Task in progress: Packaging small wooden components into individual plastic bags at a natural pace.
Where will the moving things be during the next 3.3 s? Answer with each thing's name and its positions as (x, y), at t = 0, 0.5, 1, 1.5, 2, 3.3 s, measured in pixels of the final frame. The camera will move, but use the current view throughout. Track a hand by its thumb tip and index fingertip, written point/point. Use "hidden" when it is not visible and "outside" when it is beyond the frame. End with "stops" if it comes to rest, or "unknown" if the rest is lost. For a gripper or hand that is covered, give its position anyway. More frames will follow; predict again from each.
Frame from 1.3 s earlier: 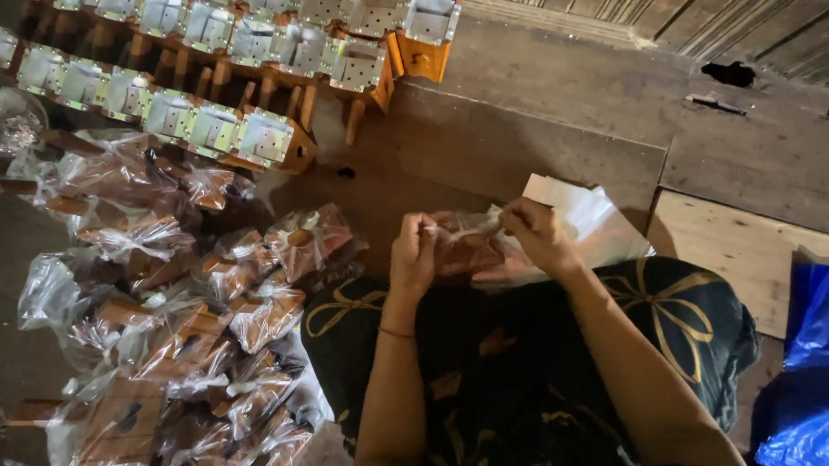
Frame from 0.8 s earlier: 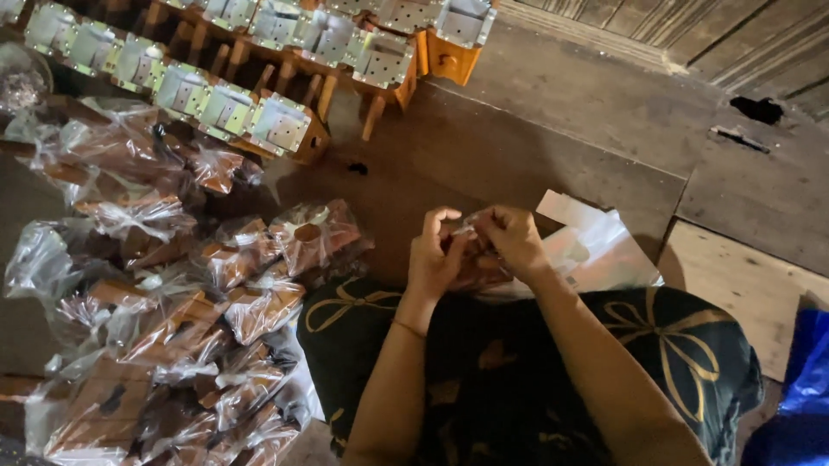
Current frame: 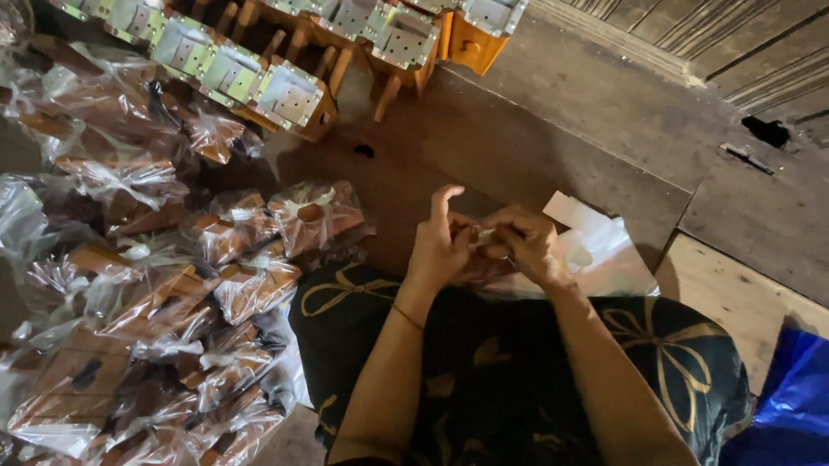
wooden component in a clear plastic bag: (482, 254) (480, 256) (468, 264) (472, 255) (476, 267) (99, 405)
left hand: (469, 233)/(463, 190) (465, 228)/(457, 185) (465, 238)/(465, 200) (456, 229)/(450, 216) (493, 268)/(486, 248) (143, 391)/(51, 425)
right hand: (495, 225)/(485, 219) (478, 239)/(483, 239) (476, 239)/(478, 233) (485, 236)/(485, 231) (533, 234)/(536, 215) (578, 245)/(609, 248)

